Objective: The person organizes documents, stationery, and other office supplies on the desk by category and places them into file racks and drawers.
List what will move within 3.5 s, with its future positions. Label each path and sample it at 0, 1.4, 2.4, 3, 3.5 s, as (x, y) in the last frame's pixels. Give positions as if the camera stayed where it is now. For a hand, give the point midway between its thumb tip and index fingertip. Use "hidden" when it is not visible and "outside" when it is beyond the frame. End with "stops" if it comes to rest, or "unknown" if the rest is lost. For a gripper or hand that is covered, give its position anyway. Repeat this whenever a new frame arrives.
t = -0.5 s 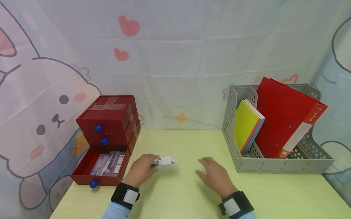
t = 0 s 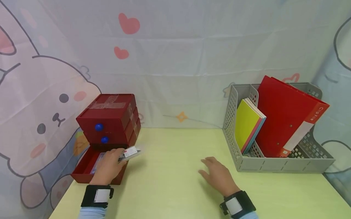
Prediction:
clear plastic case with white label: (129, 153) (93, 156) (91, 160) stops
left hand: (134, 153) (100, 160) (99, 165) (107, 179) (108, 169)

